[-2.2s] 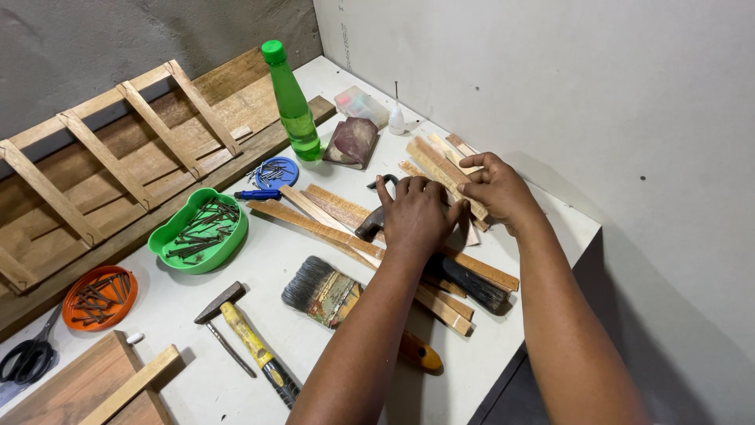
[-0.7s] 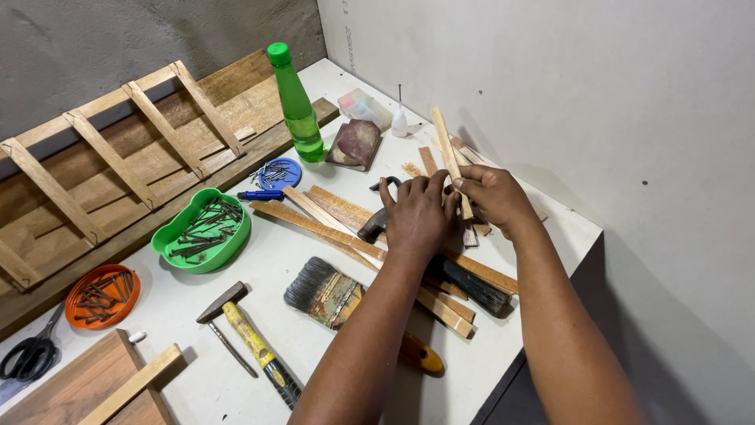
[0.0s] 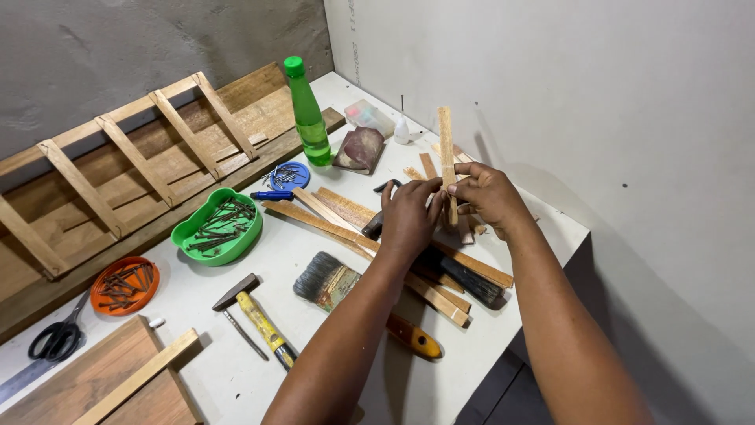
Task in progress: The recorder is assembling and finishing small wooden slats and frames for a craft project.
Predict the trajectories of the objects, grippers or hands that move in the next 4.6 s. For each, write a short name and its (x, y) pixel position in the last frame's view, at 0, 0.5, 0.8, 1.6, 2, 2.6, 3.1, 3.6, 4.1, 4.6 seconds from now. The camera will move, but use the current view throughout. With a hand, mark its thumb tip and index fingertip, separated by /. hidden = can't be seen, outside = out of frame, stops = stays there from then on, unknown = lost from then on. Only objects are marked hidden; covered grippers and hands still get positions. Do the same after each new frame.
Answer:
short wooden slat: (448, 165) (373, 193) (294, 239) outside outside outside stops
long pale wooden slat: (132, 382) (132, 382) (132, 382) (132, 382) (132, 382) (150, 364) (97, 363) outside stops
left hand: (443, 193)/(439, 182) (374, 230)/(376, 217) (300, 277)/(304, 260) outside outside outside (16, 421)/(22, 406) outside outside outside
right hand: (451, 186)/(452, 172) (385, 217)/(377, 207) (310, 262)/(306, 251) outside/(49, 419) outside/(131, 419) (112, 396)/(113, 377) (94, 361)/(99, 348) outside outside outside

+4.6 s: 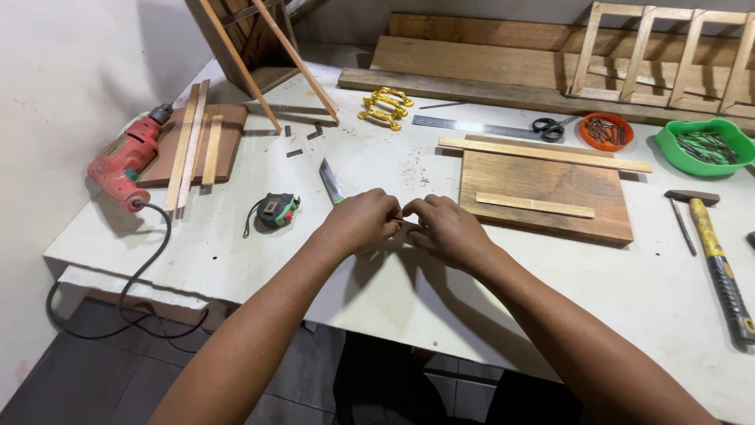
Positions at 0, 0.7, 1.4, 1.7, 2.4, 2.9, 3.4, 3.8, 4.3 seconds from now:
short wooden slat: (534, 205) (518, 210) (514, 208) (540, 208) (519, 204) (520, 206) (526, 204) (514, 201) (519, 210)
folded piece of sandpaper: (403, 227) (508, 213) (562, 210) (511, 206) (530, 208) (511, 209) (511, 203) (498, 211) (524, 207)
left hand: (397, 227)/(393, 221) (497, 240)/(485, 213) (482, 226)/(478, 204) (493, 228)/(492, 180) (477, 228)/(490, 177) (476, 217)/(489, 178) (478, 212)/(490, 170) (480, 227)/(492, 189) (548, 249)/(539, 206)
right hand: (410, 237)/(410, 216) (516, 226)/(514, 206) (569, 227)/(563, 208) (502, 225)/(501, 203) (537, 225)/(533, 208) (520, 224)/(510, 207) (520, 219)/(514, 201) (526, 213)/(517, 204) (561, 226)/(557, 211)

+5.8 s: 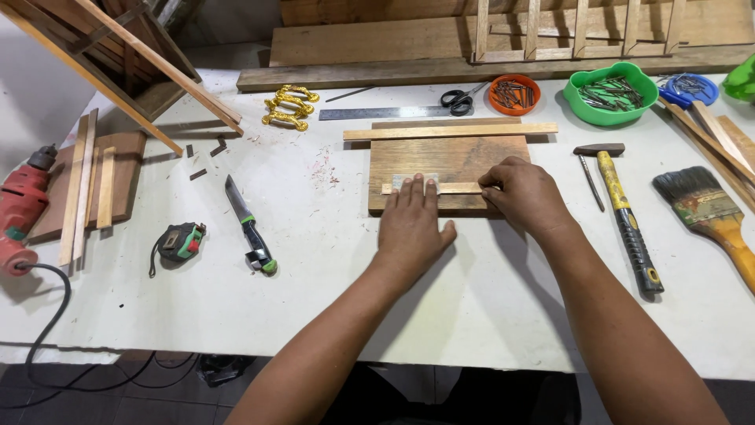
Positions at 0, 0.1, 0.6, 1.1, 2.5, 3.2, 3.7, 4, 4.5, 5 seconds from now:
folded piece of sandpaper: (415, 182) (438, 179) (388, 183) (458, 178) (387, 186) (410, 184) (465, 177) (439, 180) (434, 180) (404, 181)
left hand: (450, 220)/(426, 179) (473, 221)/(452, 178) (415, 218)/(399, 180) (485, 217)/(471, 177) (408, 224)/(398, 185) (426, 220)/(420, 183) (492, 218)/(479, 177) (456, 220)/(451, 180) (460, 217)/(447, 178) (420, 219)/(415, 180)
right hand: (485, 192)/(487, 184) (484, 192)/(486, 184) (492, 191)/(496, 183) (486, 188)/(490, 175) (500, 190)/(499, 143) (498, 192)/(501, 140) (498, 191)/(499, 142) (498, 189)/(499, 144) (498, 190)/(498, 146) (500, 189)/(499, 150)

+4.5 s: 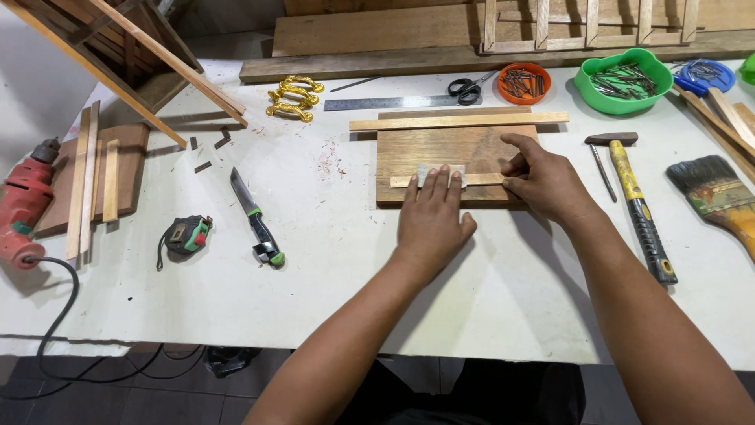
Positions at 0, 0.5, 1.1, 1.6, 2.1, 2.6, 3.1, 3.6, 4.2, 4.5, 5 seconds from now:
folded piece of sandpaper: (441, 175) (411, 176) (479, 175) (392, 178) (476, 173) (357, 190) (333, 201) (333, 201) (347, 206) (345, 202) (457, 175)
left hand: (467, 213)/(454, 173) (427, 214)/(421, 175) (504, 219)/(491, 173) (415, 214)/(405, 176) (494, 218)/(488, 174) (391, 221)/(369, 185) (411, 196)/(412, 177) (409, 180)/(408, 178) (345, 212)/(343, 197) (339, 198)/(338, 193) (444, 186)/(447, 173)
right hand: (506, 185)/(507, 139) (508, 184)/(508, 144) (508, 182)/(505, 143) (508, 182)/(506, 142) (505, 183)/(506, 139) (503, 182)/(499, 170) (490, 183)/(494, 182) (482, 172)/(486, 171) (361, 219)/(357, 194) (364, 205)/(358, 194) (469, 188)/(465, 170)

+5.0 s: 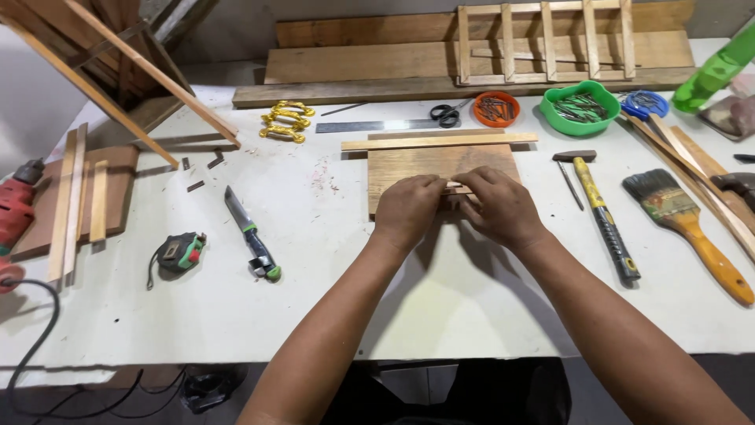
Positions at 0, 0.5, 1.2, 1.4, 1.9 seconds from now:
short wooden slat: (454, 190) (433, 191) (434, 193) (435, 192) (444, 191)
folded piece of sandpaper: (453, 185) (461, 185) (460, 189) (456, 190) (405, 195)
left hand: (440, 196)/(443, 185) (489, 221)/(476, 182) (501, 233)/(475, 185) (491, 233)/(470, 188) (446, 231)/(421, 189)
right hand: (463, 198)/(459, 181) (493, 200)/(488, 186) (498, 202)/(493, 190) stops

